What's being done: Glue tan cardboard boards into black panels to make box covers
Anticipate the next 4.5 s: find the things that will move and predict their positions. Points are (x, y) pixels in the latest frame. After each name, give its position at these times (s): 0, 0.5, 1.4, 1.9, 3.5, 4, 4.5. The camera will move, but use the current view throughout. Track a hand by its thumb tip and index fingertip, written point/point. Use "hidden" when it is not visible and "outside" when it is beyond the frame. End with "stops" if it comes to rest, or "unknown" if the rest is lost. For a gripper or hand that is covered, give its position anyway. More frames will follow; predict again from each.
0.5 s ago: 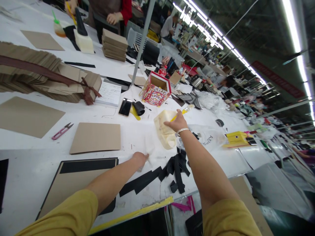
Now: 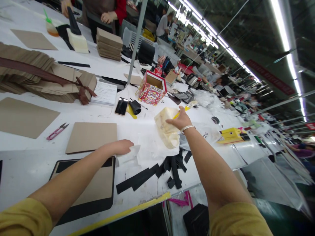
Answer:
clear plastic sheet: (128, 156) (134, 156) (142, 157) stops
cream plastic glue jug: (167, 128) (166, 130) (145, 134) stops
yellow glue brush: (184, 110) (182, 112) (159, 121) (156, 122) (157, 166) (164, 155) (150, 151)
right hand: (167, 121)/(180, 106) (165, 123)/(177, 109) (142, 130)/(155, 119) (140, 129)/(153, 119) (157, 163)/(155, 162) (162, 151)/(159, 154) (147, 152)/(147, 150)

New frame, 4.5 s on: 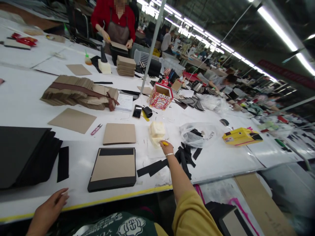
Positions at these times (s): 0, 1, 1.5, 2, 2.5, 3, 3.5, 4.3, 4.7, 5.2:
yellow glue brush: (163, 143) (171, 150) (153, 136) (129, 153) (138, 162) (138, 158) (135, 131) (118, 119) (140, 121) (141, 139)
black panel: (19, 155) (19, 155) (29, 147) (40, 138) (116, 167) stops
left hand: (66, 193)/(68, 190) (89, 143)/(92, 140) unknown
right hand: (161, 144)/(161, 143) (170, 147)/(170, 150) (151, 131)/(150, 129) (122, 152)/(127, 147) (134, 164)/(135, 159) (132, 162)/(133, 157) (134, 129)/(132, 130) (116, 119)/(116, 120) (139, 119)/(139, 123) (140, 137)/(139, 139)

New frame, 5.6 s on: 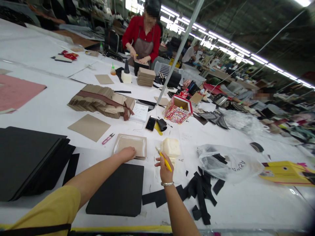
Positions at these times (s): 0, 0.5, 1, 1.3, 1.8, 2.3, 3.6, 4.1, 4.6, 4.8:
yellow glue brush: (164, 160) (156, 163) (156, 169) (155, 168) (154, 164) (145, 157) (145, 189) (144, 187) (143, 187) (143, 185)
tan cardboard board: (131, 145) (131, 145) (131, 145) (131, 145) (131, 144) (119, 130) (119, 183) stops
left hand: (135, 157)/(133, 155) (134, 156)/(134, 155) (134, 158)/(135, 153) (138, 159)/(138, 152) (140, 157)/(136, 154) (112, 132)/(111, 132) (95, 187)/(95, 190) stops
right hand: (162, 157)/(162, 153) (154, 162)/(153, 159) (153, 168)/(152, 164) (152, 167)/(150, 164) (151, 165)/(149, 162) (143, 157)/(143, 155) (141, 188)/(140, 187) (140, 186)/(140, 186) stops

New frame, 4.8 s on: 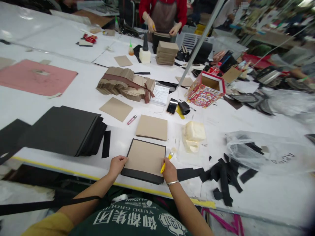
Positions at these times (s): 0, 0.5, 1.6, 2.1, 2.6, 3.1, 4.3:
yellow glue brush: (166, 163) (166, 162) (159, 153) (143, 143) (173, 152) (176, 175) (171, 156)
black fabric strip: (185, 173) (185, 173) (185, 173) (185, 173) (185, 173) (185, 173) (151, 155)
left hand: (127, 158)/(127, 161) (126, 159)/(126, 161) (144, 165)/(147, 154) (142, 169)/(146, 160) stops
right hand: (163, 162)/(163, 163) (162, 163)/(163, 162) (155, 157)/(155, 153) (141, 141)/(140, 143) (172, 151)/(171, 152) (173, 181)/(171, 177) (165, 161)/(168, 156)

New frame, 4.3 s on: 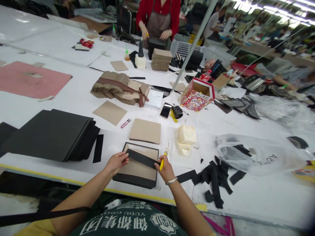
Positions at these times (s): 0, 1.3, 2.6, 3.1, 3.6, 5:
yellow glue brush: (163, 159) (160, 150) (154, 159) (149, 161) (152, 170) (132, 161)
black fabric strip: (143, 159) (141, 149) (140, 150) (140, 150) (140, 150) hidden
black panel: (49, 134) (49, 134) (49, 134) (55, 134) (77, 138) (137, 164)
right hand: (157, 164)/(160, 159) (155, 152)/(156, 146) (153, 162)/(150, 157) (143, 162)/(145, 155) (144, 171)/(148, 165) (129, 161)/(128, 160)

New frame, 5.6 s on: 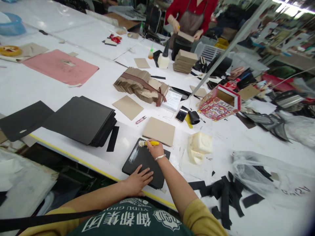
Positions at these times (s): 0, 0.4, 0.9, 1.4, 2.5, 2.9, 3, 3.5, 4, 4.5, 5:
yellow glue brush: (150, 143) (177, 159) (162, 197) (170, 162) (166, 119) (183, 127) (178, 132) (184, 154) (199, 165) (184, 152) (182, 168)
tan cardboard board: (159, 131) (159, 131) (159, 131) (159, 131) (159, 131) (159, 131) (159, 131) (159, 131) (160, 131) (161, 121) (156, 152)
left hand: (145, 195)/(153, 179) (144, 194)/(153, 180) (142, 192)/(153, 180) (143, 196)/(153, 181) (168, 148)/(166, 140) (166, 148)/(166, 140) (166, 148)/(166, 141) (166, 142)/(166, 137) (166, 143)/(166, 139) (158, 125)/(155, 122) (139, 150)/(137, 149)
right hand: (148, 142)/(147, 143) (176, 156)/(173, 157) (163, 190)/(164, 184) (168, 158)/(165, 158) (164, 117)/(163, 119) (180, 127)/(179, 127) (176, 133)/(176, 131) (182, 153)/(180, 151) (198, 161)/(196, 155) (180, 150)/(180, 149) (176, 165)/(178, 165)

